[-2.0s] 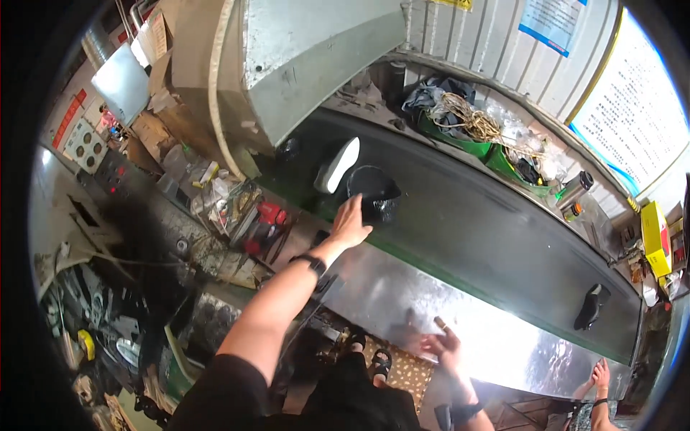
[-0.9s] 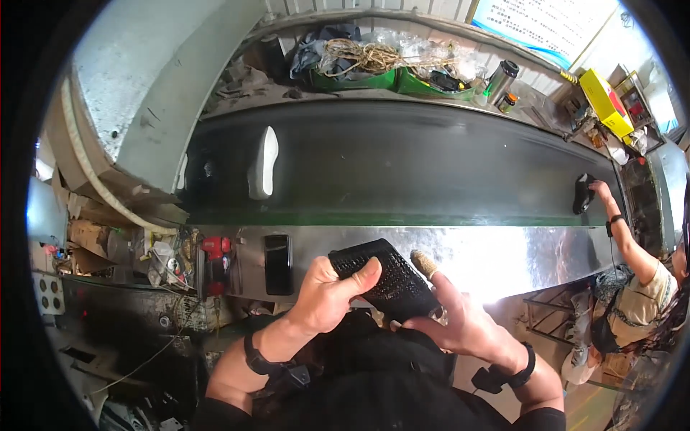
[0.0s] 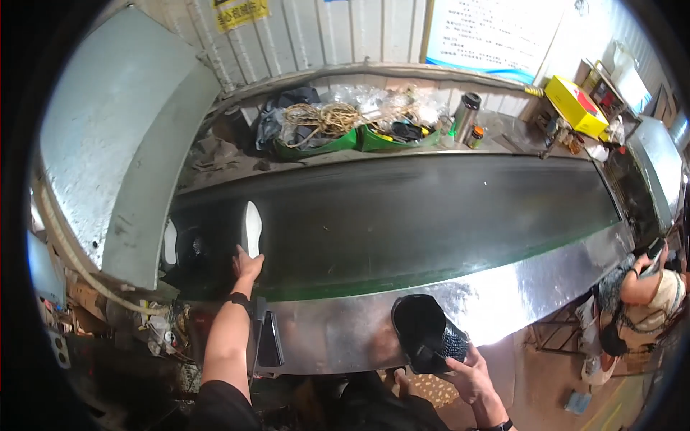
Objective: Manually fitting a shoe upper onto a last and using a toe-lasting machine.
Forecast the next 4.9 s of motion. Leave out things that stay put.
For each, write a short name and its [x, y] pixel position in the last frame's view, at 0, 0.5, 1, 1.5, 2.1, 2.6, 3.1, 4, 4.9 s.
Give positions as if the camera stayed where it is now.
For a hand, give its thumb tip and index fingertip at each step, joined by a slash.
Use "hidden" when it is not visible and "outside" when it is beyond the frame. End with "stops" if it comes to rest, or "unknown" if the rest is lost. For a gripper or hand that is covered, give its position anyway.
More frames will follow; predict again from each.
black textured shoe upper: [429, 334] [447, 310] [404, 341] [405, 342] [369, 356] outside outside outside outside
green shoe last with white insole: [251, 230] [348, 282] [380, 312] [416, 352] [404, 386] outside outside outside outside
left hand: [257, 259]/[234, 242] [354, 318]/[364, 307] [380, 297]/[395, 309] [379, 302]/[369, 302] [342, 325]/[329, 331] outside outside outside outside
right hand: [447, 361]/[460, 333] [488, 323]/[469, 317] [438, 383]/[439, 366] [422, 381]/[440, 348] [403, 363]/[412, 320] outside outside outside outside

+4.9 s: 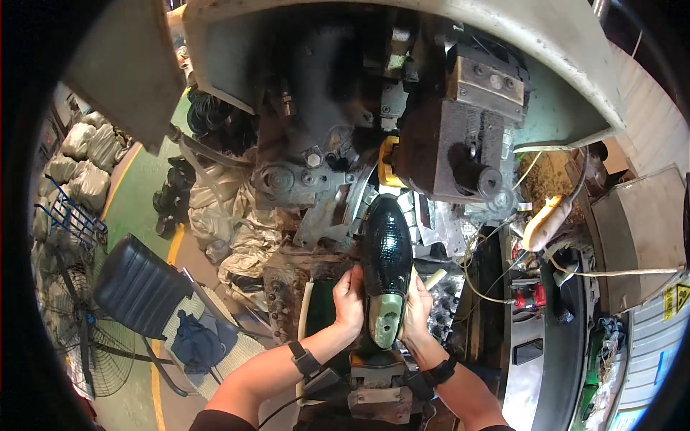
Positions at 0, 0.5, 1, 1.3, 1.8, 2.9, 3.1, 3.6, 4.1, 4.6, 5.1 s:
black textured shoe upper: [386, 248] [387, 234] [379, 227] [366, 231] [363, 239] [380, 251] [381, 252] [387, 268] [369, 284] [382, 278] outside
green shoe last with white insole: [385, 317] [384, 296] [375, 277] [358, 266] [351, 267] [368, 274] [374, 274] [384, 306] [383, 308] [383, 304] [399, 430]
left hand: [356, 268]/[368, 271] [273, 320]/[278, 319] [405, 309]/[362, 259] [392, 299]/[351, 255] [384, 294]/[344, 250] [392, 296]/[348, 252] [392, 296]/[350, 252] [463, 424]/[472, 389] [325, 389]/[326, 377] [317, 370]/[323, 360] [381, 405]/[399, 348]
right hand: [413, 274]/[402, 265] [482, 329]/[486, 315] [457, 404]/[458, 399] [472, 412]/[474, 411] [492, 403]/[496, 398] [496, 395]/[502, 387] [489, 392]/[490, 384] [479, 369]/[447, 347] [368, 318]/[424, 264] [372, 309]/[425, 264] [475, 421]/[441, 398]

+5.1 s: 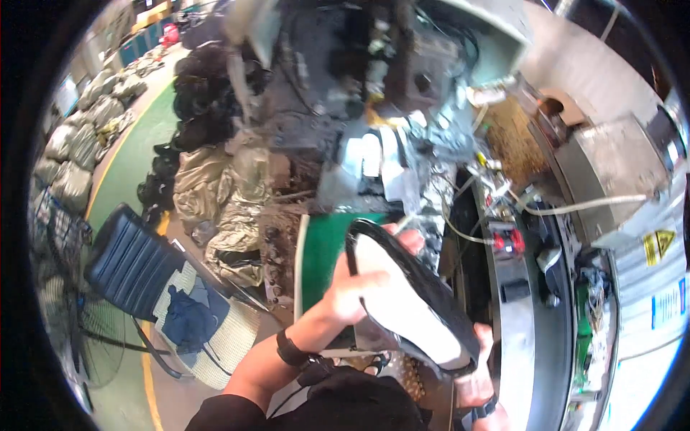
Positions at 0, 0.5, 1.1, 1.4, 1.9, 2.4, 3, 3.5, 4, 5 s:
black textured shoe upper: [429, 289] [549, 341] [558, 378] outside outside outside outside hidden hidden hidden
green shoe last with white insole: [408, 302] [528, 352] [547, 380] outside outside outside outside hidden hidden hidden
black textured shoe upper: [554, 289] [554, 289] [554, 289] [554, 289] [569, 353] [555, 386] [572, 408] [583, 407] [584, 400] [598, 377]
green shoe last with white insole: [549, 260] [549, 260] [549, 260] [549, 260] [549, 260] [549, 260] [555, 362] [574, 385] [561, 387] [587, 369]
left hand: [386, 274]/[393, 223] [519, 318]/[527, 309] [538, 364]/[535, 344] [534, 346]/[538, 331] [537, 341]/[538, 339] [521, 256]/[522, 240] [519, 357]/[527, 366] [543, 394]/[541, 398] [559, 366]/[549, 365] [566, 348]/[555, 371]
right hand: [478, 323]/[440, 309] [506, 375]/[484, 359] [526, 406]/[519, 400] outside [527, 383]/[515, 392] [518, 396]/[502, 401] [528, 407]/[520, 417] [534, 401]/[539, 410] [540, 395]/[560, 397] [538, 402]/[553, 398]

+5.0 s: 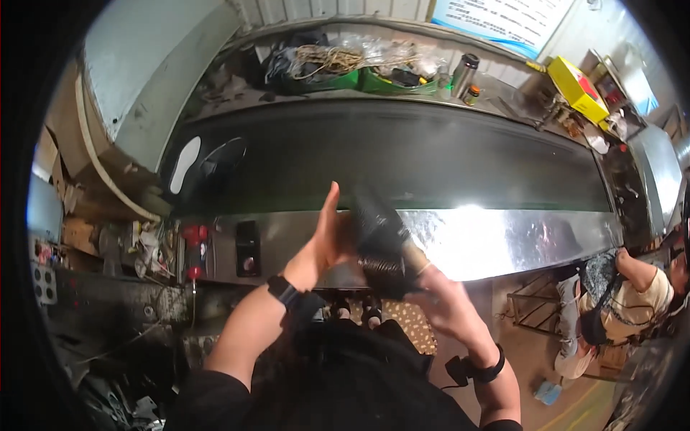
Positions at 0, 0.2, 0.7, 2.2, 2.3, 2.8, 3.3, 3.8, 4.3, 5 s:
black textured shoe upper: [382, 250] [378, 260] [368, 254] [185, 429] [178, 427] [179, 412] [188, 408] [189, 403] [175, 406] [179, 396]
green shoe last with white insole: [369, 210] [362, 217] [392, 283] [222, 424] [214, 423] [216, 405] [232, 405] [235, 398] [217, 400] [226, 381]
left hand: [336, 185]/[373, 212] [356, 214]/[364, 221] [350, 211]/[346, 217] outside outside outside outside outside/[195, 429] outside/[183, 429] outside
right hand: [411, 286]/[421, 242] [402, 315]/[396, 290] [379, 300]/[417, 262] outside/[180, 428] outside/[178, 424] [182, 420]/[177, 404] [181, 417]/[178, 407] [189, 418]/[184, 411] [175, 420]/[190, 428] [205, 370]/[195, 353]

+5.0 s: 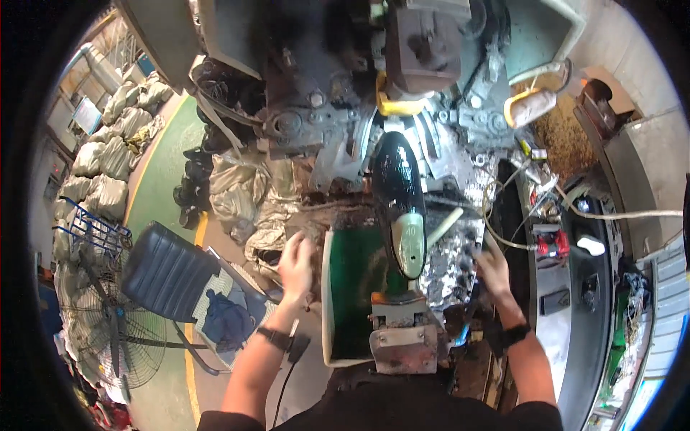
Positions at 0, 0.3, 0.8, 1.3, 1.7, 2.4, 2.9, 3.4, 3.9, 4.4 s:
black textured shoe upper: [398, 181] [398, 181] [395, 176] [380, 183] [379, 184] [381, 185] [394, 190] [403, 194] [403, 194] [412, 196]
green shoe last with white insole: [409, 244] [409, 244] [405, 229] [388, 219] [383, 222] [390, 223] [404, 226] [408, 247] [408, 247] [415, 238]
left hand: [306, 245]/[305, 237] [319, 300]/[321, 301] [411, 238]/[368, 199] [418, 244]/[378, 197] [413, 241]/[378, 194] [415, 240]/[375, 193] [422, 241]/[385, 196] [493, 346]/[492, 288] [426, 333]/[426, 304] [355, 268]/[370, 280]
right hand: [475, 255]/[481, 239] [467, 302]/[466, 305] [457, 250]/[456, 237] [440, 257]/[443, 260] [441, 253]/[441, 252] [441, 252]/[440, 248] [448, 248]/[449, 243] [485, 261]/[459, 233] [451, 253]/[476, 222] [401, 254]/[450, 194]

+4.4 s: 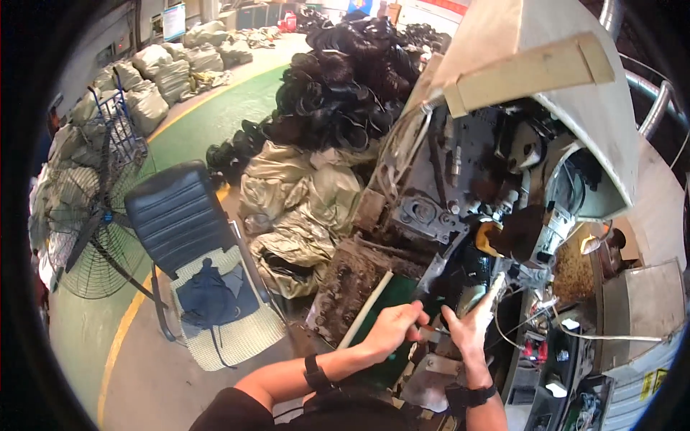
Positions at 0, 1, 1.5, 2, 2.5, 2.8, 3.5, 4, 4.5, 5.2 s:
black textured shoe upper: [474, 269] [505, 393] [529, 427] outside outside outside outside hidden hidden hidden
green shoe last with white insole: [471, 298] [481, 417] outside outside outside outside hidden hidden hidden hidden
black textured shoe upper: [544, 420] [544, 420] [544, 420] [544, 420] [544, 420] [544, 420] [544, 420] outside outside outside
green shoe last with white insole: [556, 388] [556, 388] [556, 388] [556, 388] [556, 388] [556, 388] [556, 388] [555, 413] outside outside
left hand: [418, 306]/[423, 319] [505, 385]/[506, 389] [526, 428]/outside outside outside outside outside [537, 412]/[550, 405] outside outside
right hand: [446, 309]/[502, 277] [523, 406]/[523, 392] outside/[536, 424] outside outside outside outside outside outside outside

